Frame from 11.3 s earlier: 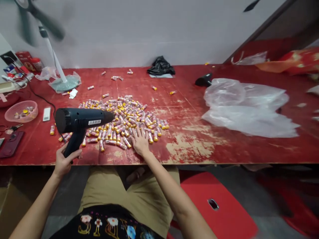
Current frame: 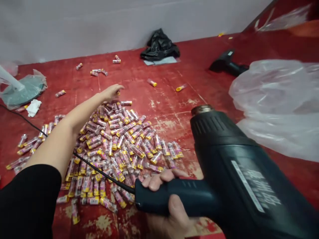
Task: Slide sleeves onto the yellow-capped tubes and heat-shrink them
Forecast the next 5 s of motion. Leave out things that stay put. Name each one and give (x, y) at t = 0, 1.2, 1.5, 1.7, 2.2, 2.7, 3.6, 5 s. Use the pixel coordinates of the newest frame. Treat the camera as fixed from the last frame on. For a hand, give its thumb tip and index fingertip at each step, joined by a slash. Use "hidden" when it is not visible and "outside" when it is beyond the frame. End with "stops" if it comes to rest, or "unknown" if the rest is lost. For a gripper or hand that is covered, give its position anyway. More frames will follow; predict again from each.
black heat gun: (239, 179) outside outside outside outside (133, 209) hidden outside
pile of yellow-capped tubes: (105, 147) (76, 179) (83, 167) (90, 162) (88, 166) (56, 200) outside outside
left hand: (119, 98)/(123, 92) (48, 225)/(40, 213) (69, 191)/(60, 187) (77, 178)/(77, 167) (69, 151)/(68, 133) (32, 219)/(26, 209) outside outside
right hand: (171, 191)/(170, 174) outside outside outside outside (105, 225)/(112, 202) unknown

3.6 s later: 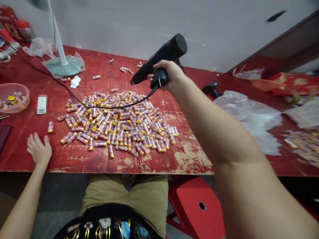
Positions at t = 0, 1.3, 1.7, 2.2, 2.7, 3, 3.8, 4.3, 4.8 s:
black heat gun: hidden (221, 116) (188, 127) (155, 132) (114, 121) (107, 115) (141, 95) (175, 86) (201, 93)
pile of yellow-capped tubes: (119, 123) (119, 123) (119, 123) (119, 123) (146, 119) (153, 123) (161, 127) stops
left hand: (47, 136)/(35, 133) (50, 136)/(40, 131) (45, 136)/(34, 129) (128, 148)/(129, 135) (101, 140)/(91, 128) (99, 139)/(85, 129) (126, 120)/(118, 110) (158, 106)/(147, 99) (176, 109)/(163, 99)

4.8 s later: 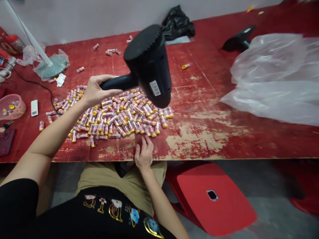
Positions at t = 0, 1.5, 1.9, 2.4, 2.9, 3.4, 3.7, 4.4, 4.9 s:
black heat gun: (148, 68) outside (10, 112) (31, 126) (62, 109) (77, 83) (90, 73) (77, 57) (110, 74)
pile of yellow-capped tubes: (117, 113) (107, 114) (105, 115) (104, 112) (116, 112) stops
left hand: (122, 93)/(115, 84) outside unknown
right hand: (138, 146)/(142, 136) (98, 135)/(95, 125) (90, 126)/(86, 117) (127, 126)/(126, 115) (149, 148)/(155, 138) stops

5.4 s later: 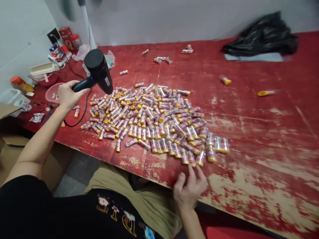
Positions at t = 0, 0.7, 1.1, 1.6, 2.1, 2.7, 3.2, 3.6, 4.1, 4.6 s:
black heat gun: (98, 72) (95, 79) (147, 92) (162, 105) (163, 103) (139, 104) (135, 114) (122, 134) (122, 144) (112, 149)
pile of yellow-capped tubes: (152, 121) (147, 118) (129, 111) (138, 116) (138, 115) (135, 117) (135, 116) (135, 114) (138, 115) (138, 120)
left hand: (86, 91)/(82, 86) (88, 100)/(83, 97) (123, 112)/(122, 103) (129, 113)/(128, 101) (140, 98)/(141, 93) (121, 103)/(119, 94) (115, 103)/(110, 97) (93, 123)/(96, 122) (101, 122)/(102, 114) (99, 134)/(96, 120)
right hand: (179, 170)/(188, 160) (149, 108)/(150, 102) (123, 105)/(123, 105) (142, 115)/(146, 114) (144, 115)/(148, 113) (125, 121)/(128, 116) (121, 133)/(125, 124) (108, 153)/(113, 144) (104, 158)/(109, 153) (96, 167)/(101, 159)

